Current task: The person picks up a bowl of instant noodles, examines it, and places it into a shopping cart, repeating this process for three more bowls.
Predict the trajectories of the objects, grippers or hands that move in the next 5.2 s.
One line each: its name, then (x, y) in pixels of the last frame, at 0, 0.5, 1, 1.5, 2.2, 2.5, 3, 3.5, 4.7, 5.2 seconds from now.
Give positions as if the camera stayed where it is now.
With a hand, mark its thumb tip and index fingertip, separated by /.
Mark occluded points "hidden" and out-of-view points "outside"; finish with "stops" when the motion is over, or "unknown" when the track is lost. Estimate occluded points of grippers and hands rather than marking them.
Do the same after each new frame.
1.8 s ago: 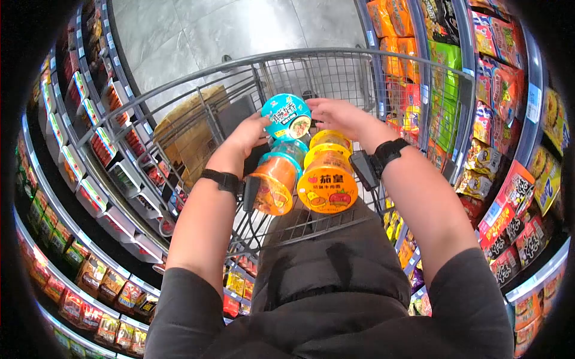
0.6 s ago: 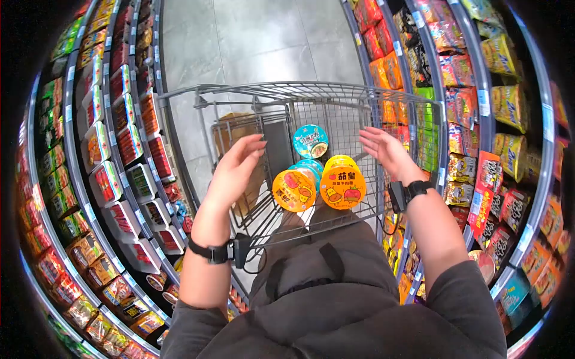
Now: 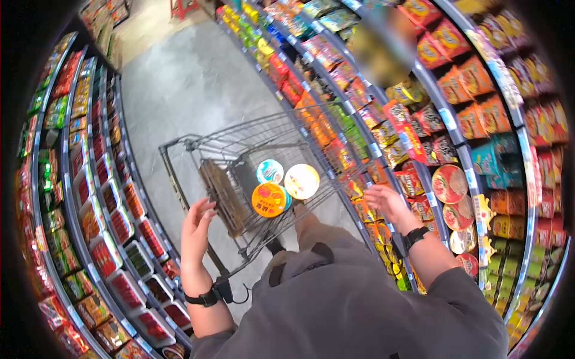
teal instant noodle bowl: (485, 160) (485, 160) (485, 160) (485, 160) (485, 160) (485, 160) (491, 164) (482, 208) (308, 217) (252, 180)
left hand: (209, 214)/(207, 199) (263, 199)/(265, 182) (412, 205)/(414, 194) (454, 213)/(458, 202) (478, 164)/(481, 152) (479, 160)/(484, 143) (485, 163)/(490, 146) (477, 212)/(482, 193) (286, 265)/(277, 227) (232, 208)/(222, 183)
right hand: (377, 192)/(370, 187) (401, 222)/(395, 215) (453, 260)/(450, 252) (469, 267)/(468, 259) (495, 228)/(494, 214) (501, 207)/(501, 189) (499, 200)/(502, 187) (490, 242)/(491, 222) (370, 242)/(346, 206) (304, 179)/(282, 171)

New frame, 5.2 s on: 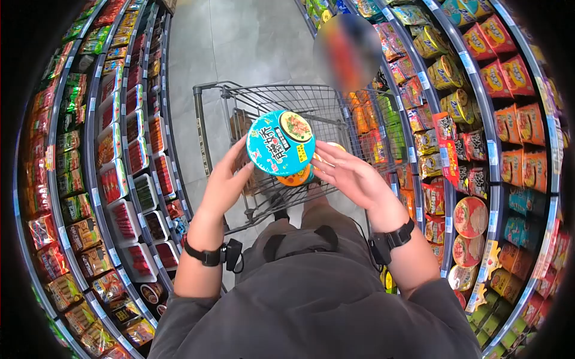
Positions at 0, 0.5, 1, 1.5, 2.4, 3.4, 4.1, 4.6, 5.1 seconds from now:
teal instant noodle bowl: (281, 144) (294, 119) (299, 135) stops
orange instant noodle bowl: (295, 176) (295, 176) (295, 176) (295, 176) (291, 173) (429, 242) (461, 315) (491, 298) (499, 279)
left hand: (252, 166)/(249, 137) (278, 125)/(275, 115) (287, 134)/(285, 137) (284, 140)/(281, 140) (276, 164)/(274, 155) (429, 272)/(456, 199) (455, 331)/(481, 309) (483, 307)/(503, 294) (499, 281)/(511, 270)
right hand: (338, 159)/(316, 143) (323, 115)/(312, 116) (314, 129)/(310, 131) (324, 119)/(317, 121) (303, 175)/(302, 181) (463, 287)/(453, 284) (452, 338)/(461, 322) (478, 325)/(489, 312) (495, 298)/(504, 291)

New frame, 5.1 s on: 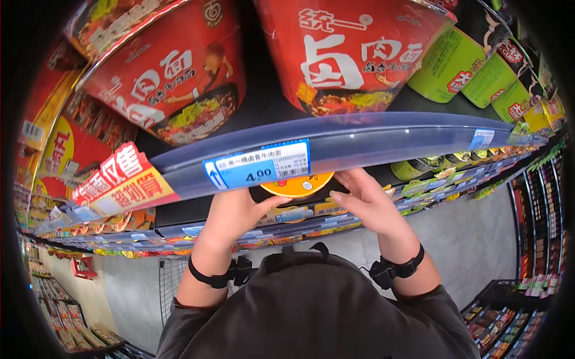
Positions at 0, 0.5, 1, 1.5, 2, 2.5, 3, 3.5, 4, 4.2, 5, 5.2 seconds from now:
orange instant noodle bowl: (296, 182) (290, 186) (285, 170) stops
left hand: (285, 203)/(265, 161) (280, 208)/(263, 166) (254, 221)/(207, 181) (225, 318)/(219, 310) outside outside outside outside (192, 347)/(199, 350) (200, 337)/(208, 340) (211, 338)/(214, 336) (211, 336)/(213, 333)
right hand: (332, 199)/(327, 153) (327, 195)/(322, 162) (364, 233)/(355, 198) (396, 278)/(391, 282) (360, 319)/(365, 336) outside outside (186, 355)/(194, 358) (189, 319)/(195, 321) (201, 319)/(208, 317) (206, 323)/(212, 315) (209, 321)/(215, 314)

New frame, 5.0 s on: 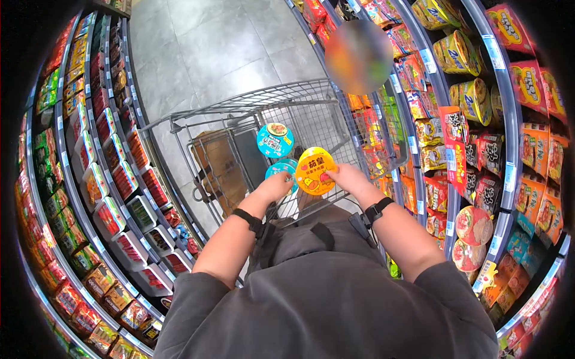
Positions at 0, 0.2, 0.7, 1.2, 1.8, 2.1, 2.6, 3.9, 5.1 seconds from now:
orange instant noodle bowl: (316, 172) (315, 173) (295, 188) (231, 282) (288, 317) (353, 332) (420, 332) (496, 321) (496, 307)
left hand: (292, 182)/(288, 179) (298, 183)/(295, 177) (280, 214)/(277, 193) (233, 308)/(195, 267) (282, 334)/(285, 301) (349, 346)/(366, 317) (420, 337)/(436, 320) (490, 328)/(510, 305) (501, 301)/(507, 294)
right hand: (324, 174)/(332, 173) (325, 175)/(332, 175) (313, 175)/(321, 189) (265, 275)/(277, 291) (319, 331)/(312, 305) (367, 344)/(364, 323) (411, 347)/(421, 331) (476, 340)/(493, 325) (486, 322)/(498, 315)

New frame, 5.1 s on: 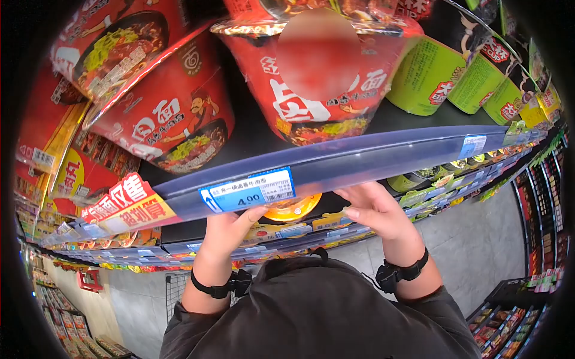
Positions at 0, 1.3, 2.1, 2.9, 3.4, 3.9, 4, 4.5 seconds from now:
orange instant noodle bowl: (290, 205) (275, 201) stops
teal instant noodle bowl: (225, 349) (225, 349) (225, 349) (225, 349) (225, 349) (231, 350) (228, 352) outside
left hand: (263, 208)/(257, 186) outside outside outside (219, 357)/(221, 356) (225, 356)/(226, 354) (222, 358)/(223, 356) outside
right hand: (345, 216)/(331, 169) (324, 333)/(307, 326) outside outside (215, 348)/(219, 349) (226, 350)/(232, 349) (223, 351)/(229, 350) outside

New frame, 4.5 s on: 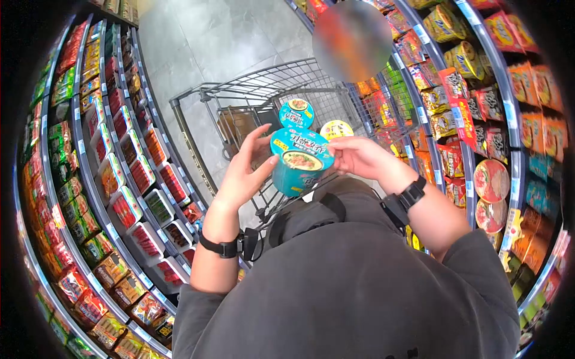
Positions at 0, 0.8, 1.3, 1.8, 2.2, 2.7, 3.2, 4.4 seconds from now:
teal instant noodle bowl: (300, 162) (401, 233) (496, 253) (520, 249) (537, 227) (540, 190) (537, 183) (541, 187)
left hand: (277, 158)/(269, 127) (397, 267)/(393, 163) (483, 273)/(516, 232) (504, 250)/(526, 237) (525, 231)/(535, 215) (530, 191)/(541, 170) (529, 184)/(535, 164) (489, 215)/(495, 198)
right hand: (334, 141)/(331, 153) (451, 266)/(443, 232) (483, 284)/(492, 252) (501, 282)/(515, 261) (517, 266)/(530, 242) (532, 227)/(539, 207) (531, 218)/(536, 198) (495, 247)/(492, 235)

